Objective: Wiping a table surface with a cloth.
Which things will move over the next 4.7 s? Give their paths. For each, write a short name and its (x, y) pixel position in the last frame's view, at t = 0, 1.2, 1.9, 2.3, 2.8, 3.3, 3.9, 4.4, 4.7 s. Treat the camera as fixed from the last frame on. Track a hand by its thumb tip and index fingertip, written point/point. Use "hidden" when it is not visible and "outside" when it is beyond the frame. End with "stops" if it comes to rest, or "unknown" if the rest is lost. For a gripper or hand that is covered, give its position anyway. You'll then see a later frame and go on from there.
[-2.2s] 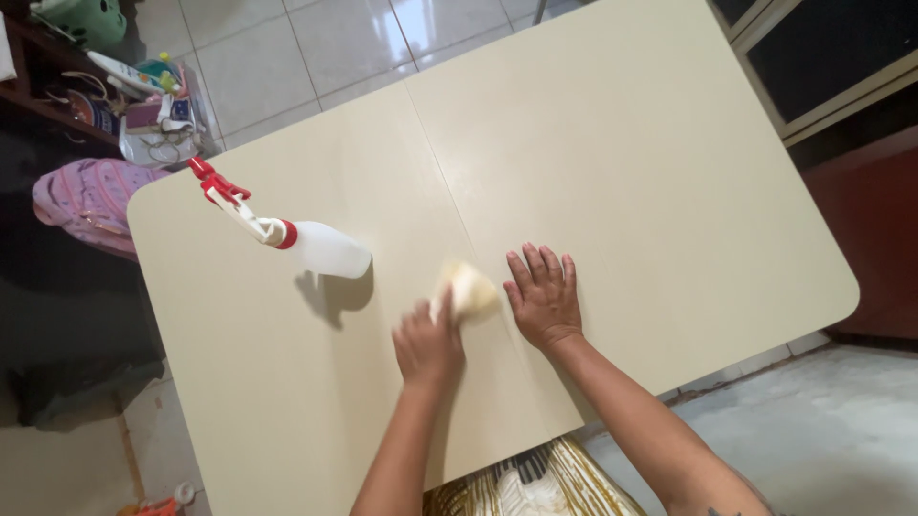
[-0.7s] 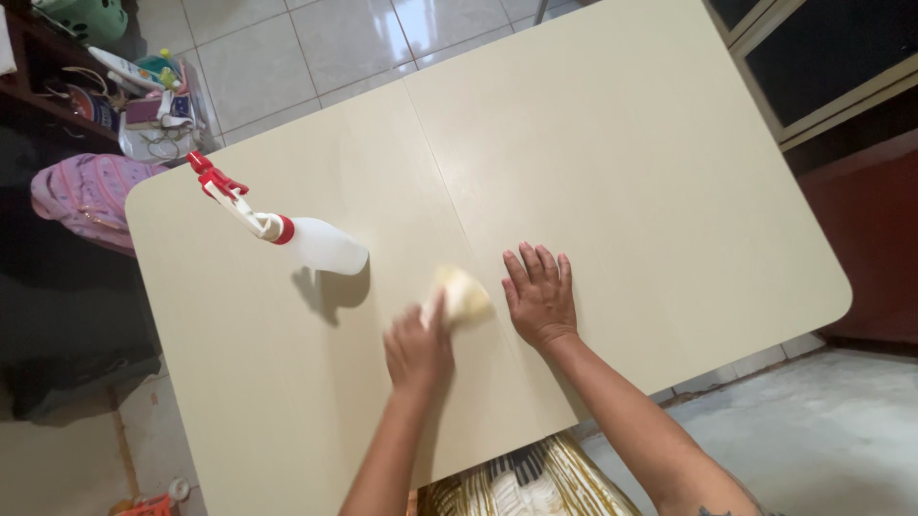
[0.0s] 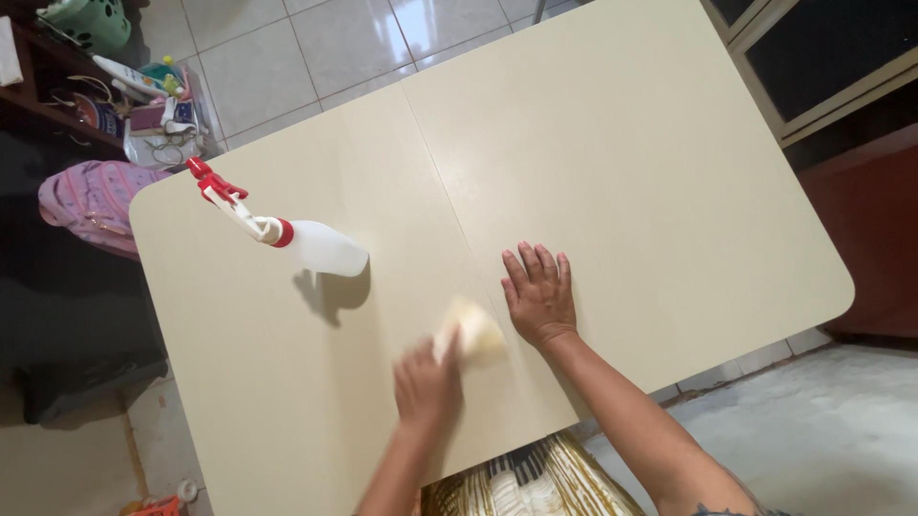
pale yellow folded cloth: (469, 334) (465, 304) (440, 251) (485, 378) (471, 326) (422, 248) (471, 342) (481, 340) (485, 338)
left hand: (450, 365)/(457, 329) (455, 340)/(450, 300) (440, 285)/(428, 250) (458, 408)/(476, 373) (451, 365)/(461, 327) (421, 271)/(409, 239) (448, 371)/(460, 335) (464, 379)/(475, 340) (454, 369)/(474, 336)

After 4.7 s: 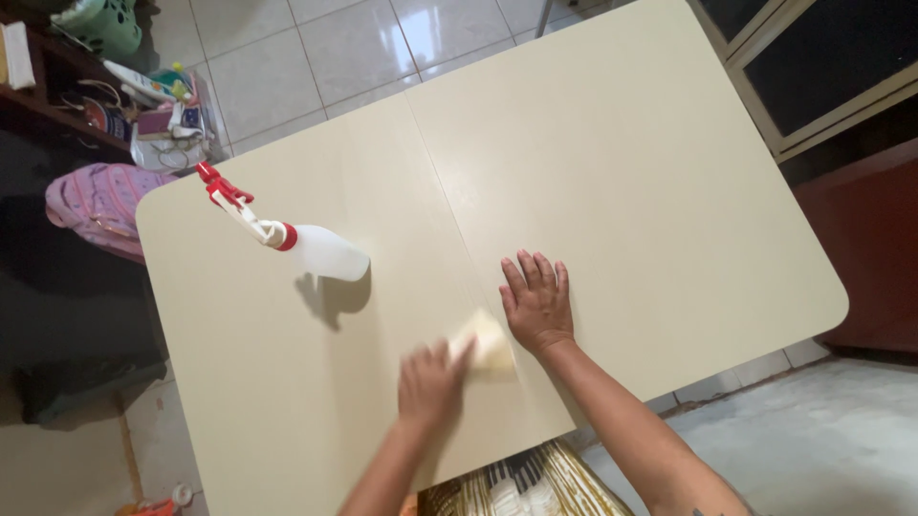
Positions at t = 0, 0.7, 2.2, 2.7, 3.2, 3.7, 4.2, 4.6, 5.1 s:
pale yellow folded cloth: (482, 344) (480, 384) (460, 374) (441, 235) (466, 336) (465, 352) (424, 234) (472, 415) (416, 248)
left hand: (451, 375)/(471, 341) (454, 408)/(470, 374) (408, 367)/(377, 349) stops
right hand: (503, 292)/(507, 263) (503, 291)/(506, 262) (492, 404)/(467, 385) (466, 260)/(448, 232) (495, 350)/(471, 336) (497, 378)/(474, 360) (448, 251)/(427, 231) (507, 425)/(477, 416) (445, 270)/(422, 248)

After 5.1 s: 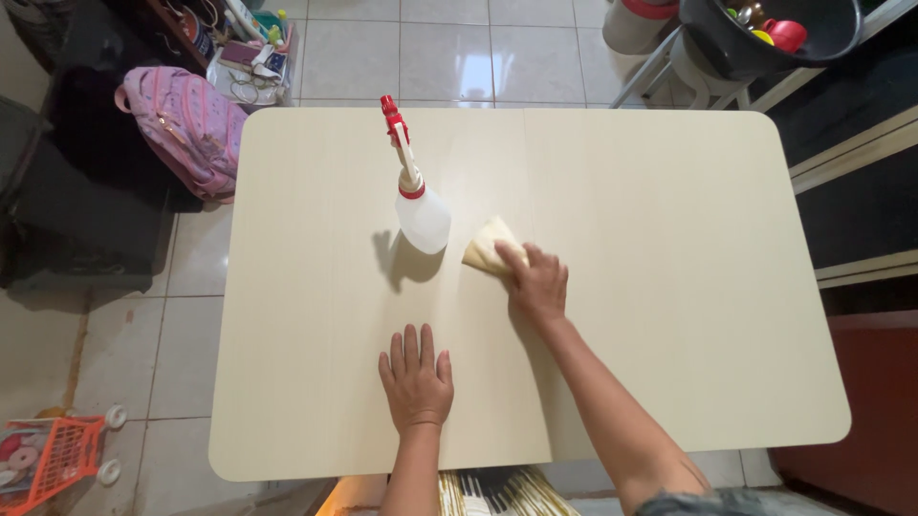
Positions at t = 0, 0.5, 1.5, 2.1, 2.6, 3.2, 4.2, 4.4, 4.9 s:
pale yellow folded cloth: (492, 248) (508, 342) (561, 299) (679, 321) (730, 331) (652, 306) (513, 254) (503, 383) (513, 245)
left hand: (445, 354)/(425, 328) (445, 354)/(425, 327) (437, 353)/(418, 326) (470, 379)/(448, 346) (458, 382)/(440, 350) (452, 387)/(441, 354) (447, 392)/(438, 359) (450, 392)/(439, 358) (454, 395)/(442, 362)
right hand: (509, 276)/(498, 250) (529, 365)/(516, 345) (566, 322)/(570, 320) (679, 342)/(681, 345) (730, 356)/(744, 336) (665, 327)/(661, 310) (523, 284)/(519, 255) (524, 418)/(510, 391) (522, 272)/(520, 241)

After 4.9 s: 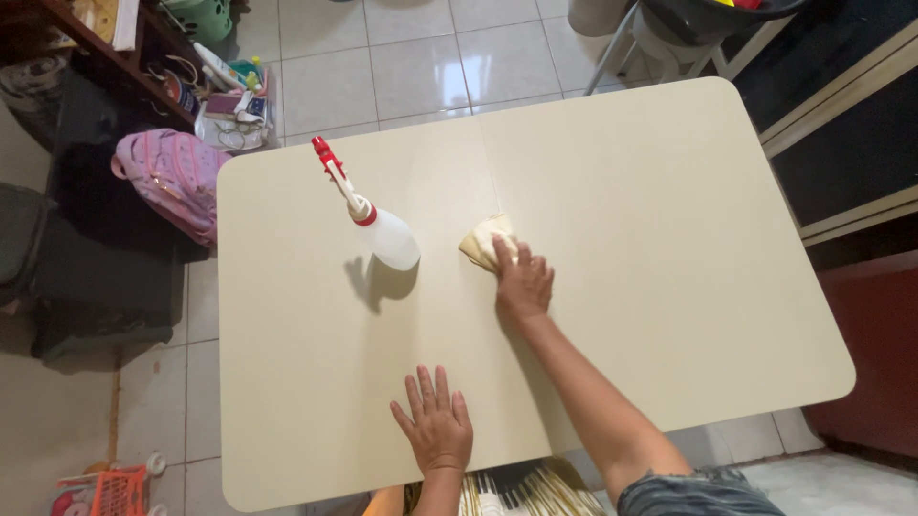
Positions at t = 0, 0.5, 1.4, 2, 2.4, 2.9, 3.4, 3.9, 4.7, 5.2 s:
pale yellow folded cloth: (489, 244) (615, 321) (456, 440) (443, 357) (456, 327) (478, 439) (472, 331) (463, 319) (457, 323) (504, 437)
left hand: (457, 396)/(440, 366) (405, 394)/(378, 375) (493, 451)/(481, 407) (475, 354)/(451, 325) (482, 323)/(468, 296) (504, 450)/(506, 410) (496, 332)/(487, 302) (485, 320)/(475, 289) (481, 321)/(467, 292) (527, 460)/(540, 422)
right hand: (503, 268)/(496, 238) (633, 346)/(627, 321) (518, 331)/(524, 297) (518, 331)/(525, 297) (520, 329)/(523, 299) (522, 326)/(521, 301) (524, 327)/(520, 301) (524, 325)/(522, 299) (556, 316)/(563, 289) (556, 317)/(564, 291)

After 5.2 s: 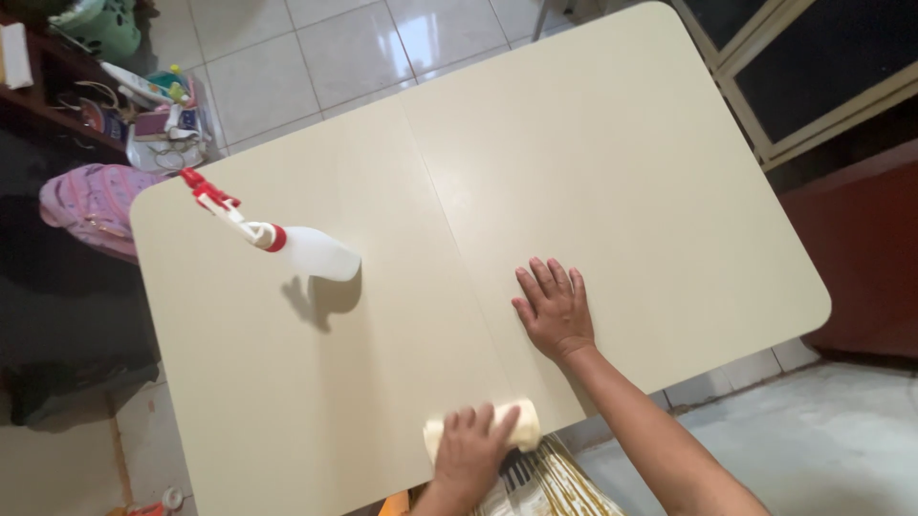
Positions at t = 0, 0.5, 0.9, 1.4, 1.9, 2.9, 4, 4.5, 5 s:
pale yellow folded cloth: (482, 430) (470, 319) (437, 332) (479, 423) (434, 315) (339, 429) (455, 431) (389, 375) (361, 345)
left hand: (509, 448)/(516, 409) (498, 320)/(483, 288) (461, 339)/(457, 306) (498, 434)/(502, 393) (462, 313)/(442, 284) (357, 415)/(332, 394) (463, 422)/(455, 392) (403, 363)/(382, 339) (383, 331)/(351, 311)
right hand: (517, 298)/(521, 269) (518, 300)/(523, 267) (520, 296)/(522, 267) (522, 297)/(523, 270) (524, 296)/(526, 268) (467, 396)/(454, 365) (488, 365)/(476, 339) stops

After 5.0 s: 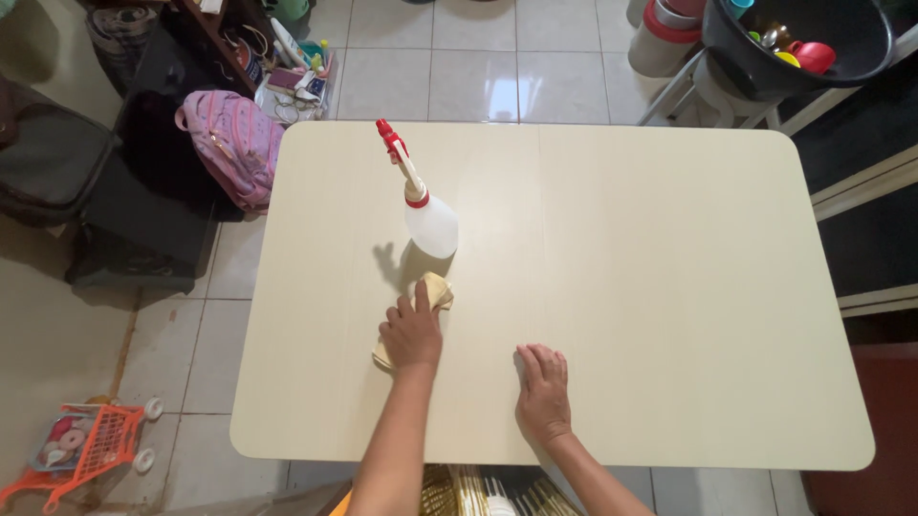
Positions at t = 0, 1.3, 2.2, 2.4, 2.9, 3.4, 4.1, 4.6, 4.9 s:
pale yellow folded cloth: (415, 317) (486, 386) (502, 296) (500, 254) (500, 362) (505, 324) (516, 251) (533, 273) (547, 217)
left hand: (437, 311)/(417, 284) (441, 356)/(424, 331) (441, 357)/(423, 333) (439, 359)/(422, 334) (439, 359)/(422, 333) (439, 358)/(424, 333) (436, 363)/(422, 337) (481, 323)/(470, 298) (485, 318)/(469, 291)
right hand: (529, 377)/(522, 346) (513, 411)/(507, 385) (527, 320)/(521, 297) (522, 276)/(520, 249) (525, 388)/(520, 361) (527, 357)/(525, 328) (533, 279)/(535, 256) (553, 291)/(545, 275) (557, 247)/(564, 223)

